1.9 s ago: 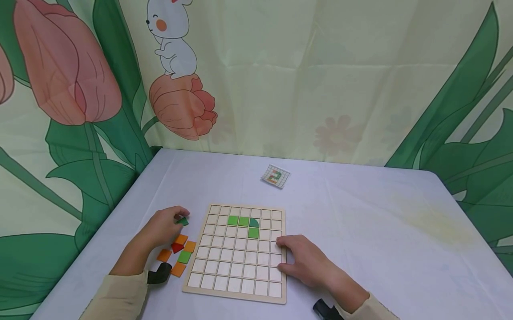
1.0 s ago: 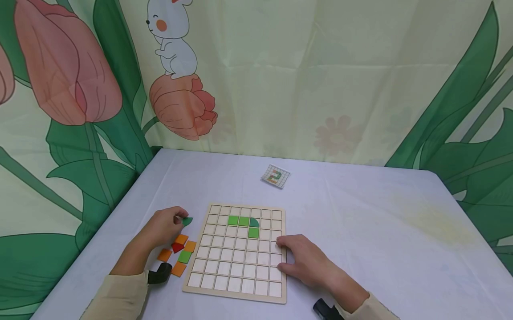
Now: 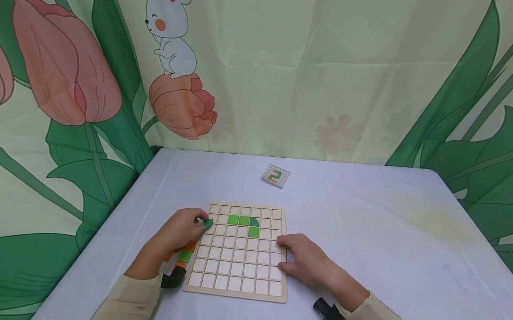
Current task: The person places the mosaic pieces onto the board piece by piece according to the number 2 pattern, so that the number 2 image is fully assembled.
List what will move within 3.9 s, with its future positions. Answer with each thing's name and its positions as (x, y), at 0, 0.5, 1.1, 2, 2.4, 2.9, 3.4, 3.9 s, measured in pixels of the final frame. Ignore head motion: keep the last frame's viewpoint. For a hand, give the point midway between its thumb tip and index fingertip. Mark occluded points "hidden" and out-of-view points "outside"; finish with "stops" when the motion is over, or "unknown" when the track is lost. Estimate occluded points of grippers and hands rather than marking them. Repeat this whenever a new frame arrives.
dark green quarter-circle tile: (208, 223) (223, 229) (235, 236) (243, 240) (247, 241) (251, 241) stops
left hand: (210, 226) (225, 232) (237, 238) (246, 242) (249, 243) (253, 243) stops

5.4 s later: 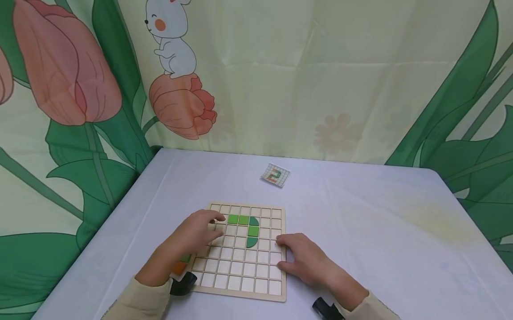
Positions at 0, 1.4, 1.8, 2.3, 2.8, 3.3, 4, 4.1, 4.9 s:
orange square tile: (182, 238) (182, 238) (181, 237) (181, 235) (186, 230) (202, 233) (228, 235) (230, 235) (240, 240)
left hand: (227, 229) (193, 242) (190, 240) (189, 236) (192, 232) (208, 232) (234, 235) (236, 237) (246, 242)

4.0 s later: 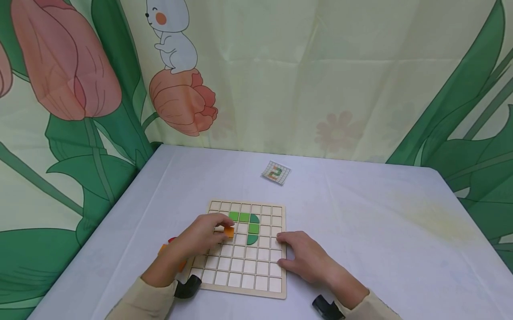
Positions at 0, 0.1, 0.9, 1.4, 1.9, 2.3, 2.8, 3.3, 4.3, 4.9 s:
orange square tile: (228, 232) (231, 233) (241, 238) stops
left hand: (234, 233) (236, 234) (246, 240) (248, 241) (247, 240) (243, 235) (226, 223) (207, 222) (184, 235) (181, 240)

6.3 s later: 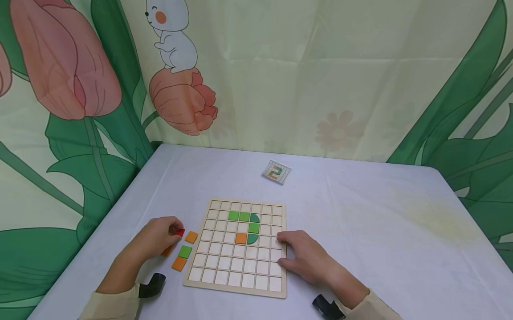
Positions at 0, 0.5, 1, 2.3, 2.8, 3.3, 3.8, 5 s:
red quarter-circle tile: (180, 232) (183, 229) (193, 230) (213, 231) (218, 232) (223, 233) (225, 235) (228, 237)
left hand: (184, 237) (188, 234) (199, 235) (220, 236) (225, 235) (229, 236) (232, 237) (233, 240)

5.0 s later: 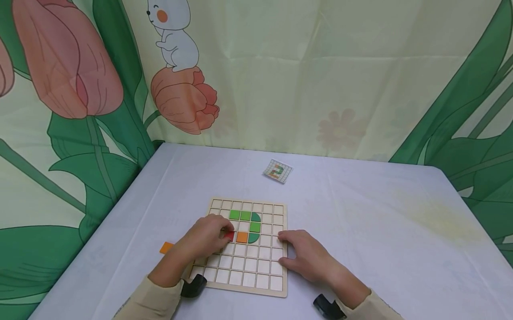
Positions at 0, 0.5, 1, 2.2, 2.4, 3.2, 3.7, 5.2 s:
left hand: (234, 239) (236, 240) (237, 239) (211, 233) (205, 234) (194, 235) stops

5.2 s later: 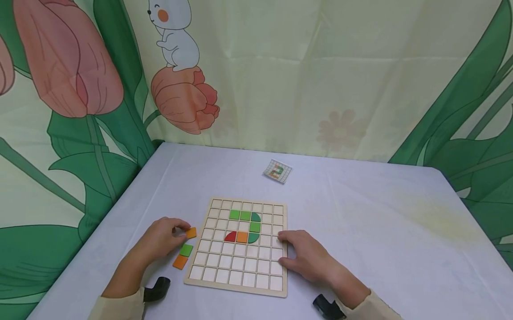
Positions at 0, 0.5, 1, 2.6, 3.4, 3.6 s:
orange square tile: (191, 233) (193, 232) (200, 233) (220, 242) (223, 246) (224, 247)
left hand: (191, 236) (195, 235) (202, 237) (222, 244) (224, 248) (224, 248)

